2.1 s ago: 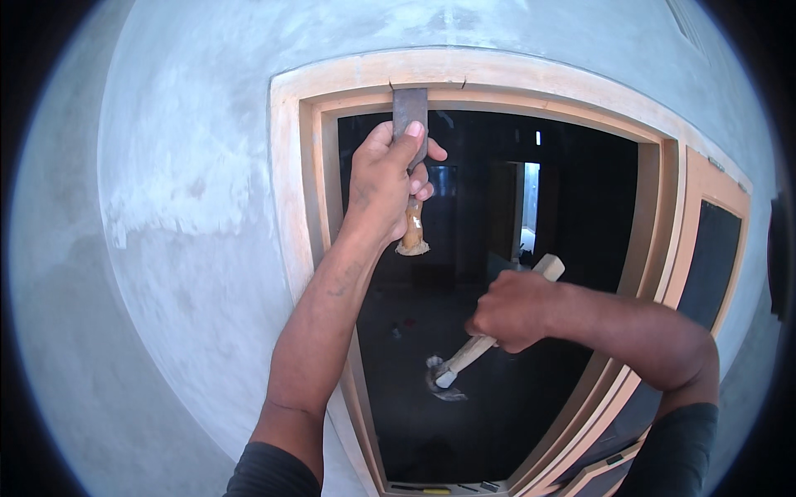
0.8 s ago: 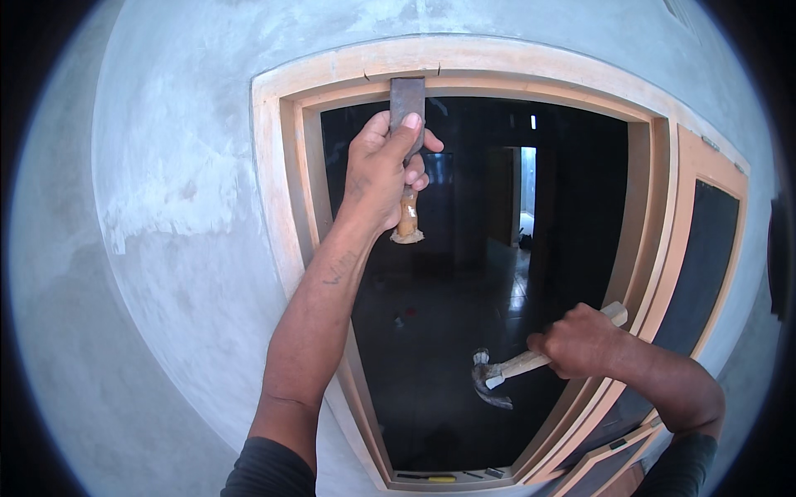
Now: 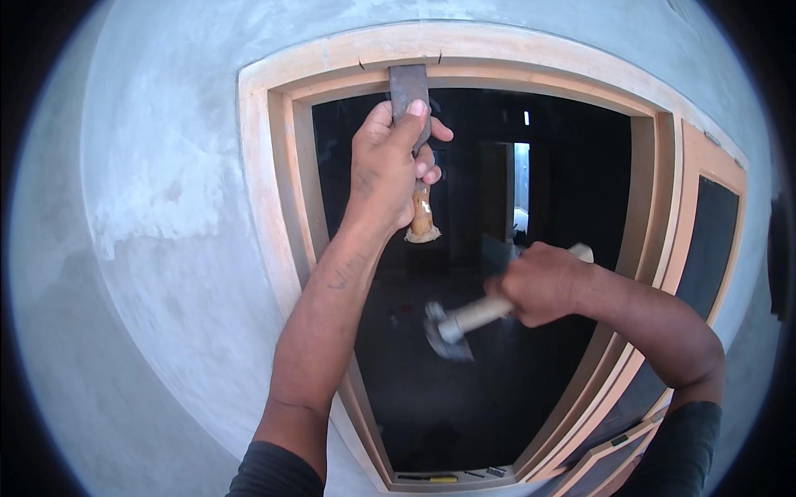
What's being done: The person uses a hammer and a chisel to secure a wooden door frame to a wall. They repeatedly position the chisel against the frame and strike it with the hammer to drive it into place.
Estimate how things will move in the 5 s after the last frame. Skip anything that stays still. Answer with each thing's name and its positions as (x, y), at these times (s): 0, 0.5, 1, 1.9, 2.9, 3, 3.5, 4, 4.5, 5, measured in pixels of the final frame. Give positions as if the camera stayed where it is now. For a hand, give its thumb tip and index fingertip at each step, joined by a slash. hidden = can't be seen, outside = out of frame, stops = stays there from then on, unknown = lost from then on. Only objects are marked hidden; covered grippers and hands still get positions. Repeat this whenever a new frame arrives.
wide chisel with wooden handle: (417, 154) (402, 157) (416, 154) (419, 150) (436, 273) (440, 297) (479, 406) (506, 428) (355, 331) (343, 344)
claw hammer with wooden handle: (498, 304) (536, 308) (555, 316) (512, 231) (567, 333) (567, 348) (548, 409) (532, 417) (595, 363) (617, 362)
left hand: (421, 102)/(427, 116) (411, 106)/(414, 123) (424, 102)/(428, 118) (425, 101)/(430, 117) (433, 241)/(441, 243) (434, 266)/(443, 266) (468, 408)/(466, 411) (507, 441)/(498, 431) (387, 300)/(374, 314) (349, 300)/(349, 309)
right hand: (521, 307)/(509, 295) (557, 304)/(544, 294) (574, 316)/(560, 304) (523, 259)/(516, 243) (539, 356)/(542, 333) (534, 369)/(534, 344) (518, 416)/(518, 409) (512, 440)/(512, 421) (583, 380)/(591, 362) (598, 366)/(601, 344)

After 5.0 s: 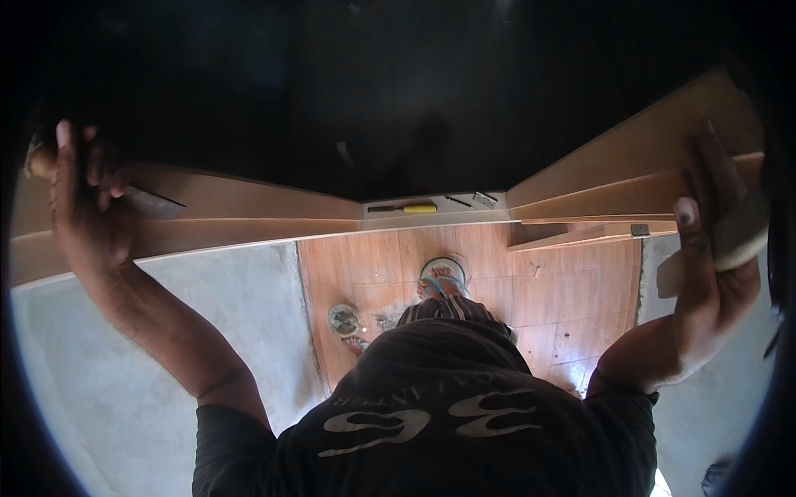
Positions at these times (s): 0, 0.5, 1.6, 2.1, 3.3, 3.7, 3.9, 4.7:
wide chisel with wooden handle: (109, 186) (107, 206) hidden hidden hidden hidden hidden hidden
claw hammer with wooden handle: (736, 239) (741, 253) (687, 169) (690, 167) (729, 221) hidden hidden hidden
left hand: (68, 138)/(92, 127) (66, 175)/(94, 167) unknown
right hand: (701, 199)/(719, 148) (696, 210)/(717, 170) (646, 179)/(664, 180) (649, 177)/(666, 179) (685, 216)/(697, 194) unknown

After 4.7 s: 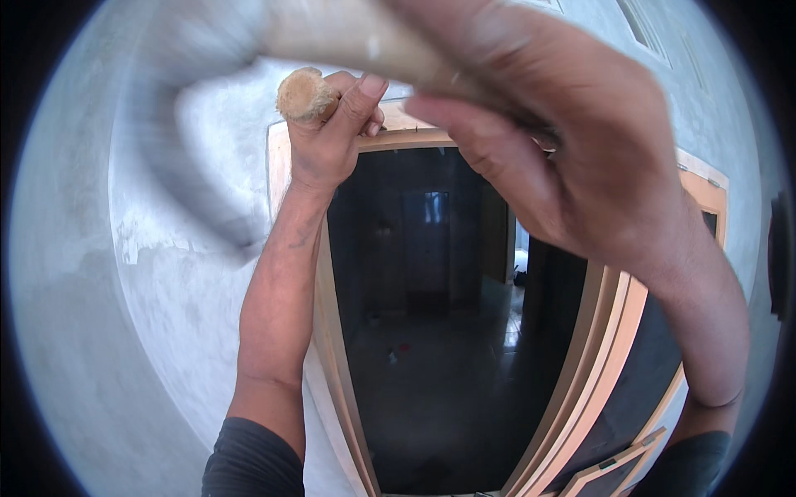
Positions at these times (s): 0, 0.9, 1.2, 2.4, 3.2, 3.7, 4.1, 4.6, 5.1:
wide chisel with wooden handle: (333, 107) (325, 101) (327, 103) (332, 106) (344, 121) (328, 101) (361, 114) (340, 120) (331, 122)
claw hammer with wooden handle: (361, 40) (589, 25) (611, 42) (359, 18) (401, 93) (482, 60) (455, 82) (394, 96) (326, 75)
left hand: (371, 88)/(376, 103) (327, 55)/(341, 103) (332, 56)/(345, 104) (373, 83)/(376, 103) (382, 106)/(384, 106) (358, 84)/(372, 92) (390, 86)/(398, 95) (388, 88)/(387, 94) (366, 101)/(371, 101)
right hand: (449, 122)/(374, 40) (646, 129)/(618, 39) (665, 138)/(643, 63) (471, 114)/(401, 42) (477, 136)/(423, 63) (546, 130)/(495, 27) (525, 149)/(475, 45) (452, 130)/(393, 51) (398, 129)/(327, 50)

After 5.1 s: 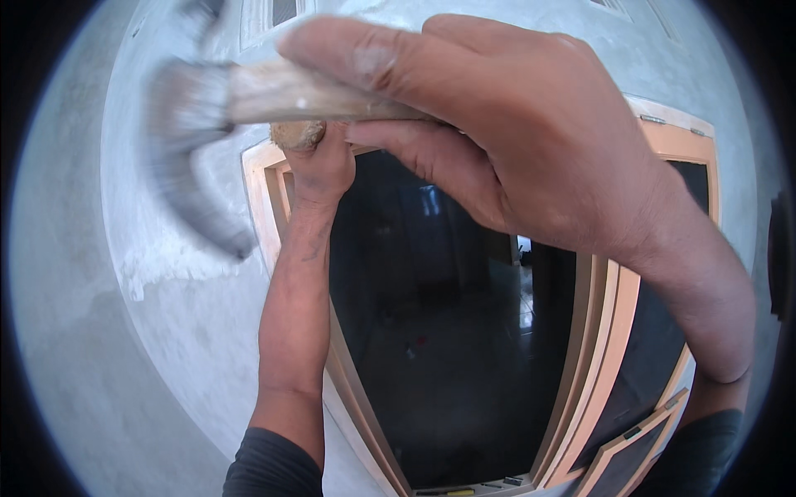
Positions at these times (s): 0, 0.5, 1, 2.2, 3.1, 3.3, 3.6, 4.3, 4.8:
wide chisel with wooden handle: (308, 134) (315, 145) (307, 136) (275, 128) (282, 138) (283, 137) (284, 137) stops
claw hammer with wooden handle: (292, 91) (363, 111) (375, 99) (442, 99) (318, 113) (316, 123) (320, 119) (343, 88) (434, 75)
left hand: (340, 108)/(345, 107) (360, 107)/(358, 107) (352, 124)/(351, 108) (312, 118)/(321, 118) (308, 112)/(311, 106) (306, 115)/(308, 111) (304, 115)/(303, 109) (317, 108)/(324, 123) (322, 93)/(318, 136)
right hand: (375, 134)/(289, 65) (445, 126)/(378, 68) (460, 138)/(387, 72) (511, 157)/(456, 84) (364, 134)/(291, 83) (355, 136)/(283, 85) (391, 129)/(320, 71) (427, 123)/(366, 63) (502, 123)/(453, 51)

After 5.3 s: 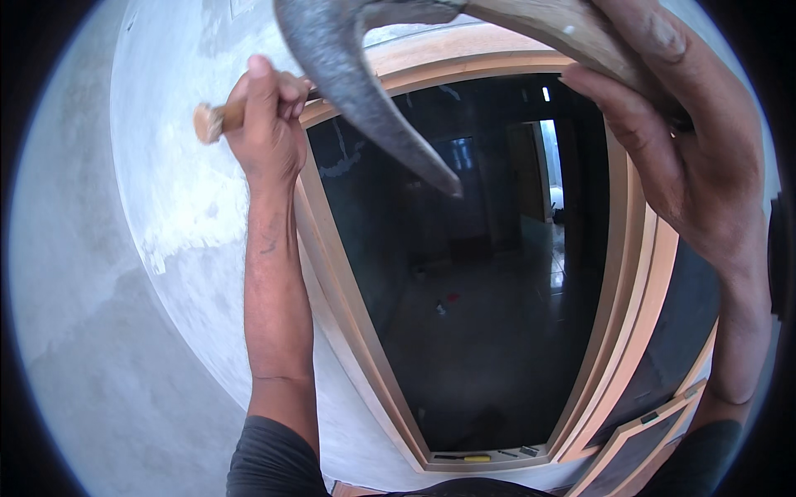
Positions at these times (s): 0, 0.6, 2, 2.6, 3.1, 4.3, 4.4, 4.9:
wide chisel with wooden handle: (259, 111) (284, 85) (265, 118) (321, 78) (261, 126) (375, 294) (392, 367) outside
claw hammer with wooden handle: (510, 15) (353, 11) outside (358, 24) (384, 20) (694, 356) (678, 348) (609, 377)
small wood chip: (372, 91) (372, 91) (372, 91) (372, 91) (372, 91) (404, 288) (417, 361) hidden
left hand: (252, 66)/(288, 97) (280, 40)/(303, 75) (259, 73)/(300, 96) (345, 43)/(351, 52) (253, 88)/(279, 106) (407, 296)/(399, 297) (425, 368)/(417, 363) outside
right hand: (615, 107)/(568, 11) (427, 50)/outside (536, 71)/(475, 2) (496, 73)/(419, 6) (482, 42)/outside (680, 371)/(677, 368) (661, 367)/(658, 366) (596, 391)/(593, 372)

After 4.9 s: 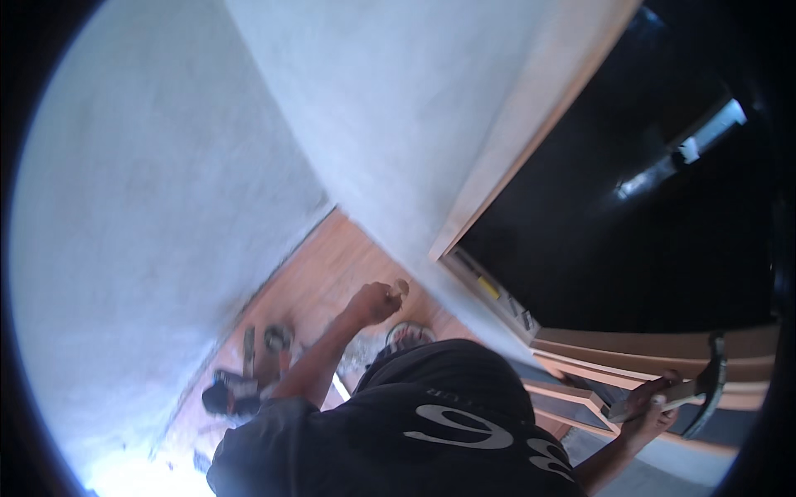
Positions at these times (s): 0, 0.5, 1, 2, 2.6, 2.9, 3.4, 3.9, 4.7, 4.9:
wide chisel with wooden handle: (393, 293) (339, 348) hidden hidden hidden (337, 296) (337, 292) (427, 287) (537, 270) (524, 245)
claw hammer with wooden handle: (672, 398) (524, 356) (509, 328) (515, 335) (502, 347) (498, 361) (492, 374) (502, 344) (539, 306) (521, 283)
left hand: (398, 303)/(391, 303) (348, 353)/(342, 356) (379, 276)/(374, 263) (399, 274)/(393, 262) (384, 291)/(380, 281) (349, 309)/(344, 304) (353, 300)/(341, 297) (441, 300)/(428, 299) (556, 284)/(551, 279) (541, 265)/(538, 252)
right hand: (658, 395)/(668, 371) (523, 374)/(532, 365) (495, 352)/(507, 323) (505, 345)/(515, 333) (489, 358)/(496, 354) (486, 372)/(494, 376) (483, 380)/(489, 386) (494, 344)/(491, 345) (536, 313)/(537, 302) (520, 318)/(519, 310)

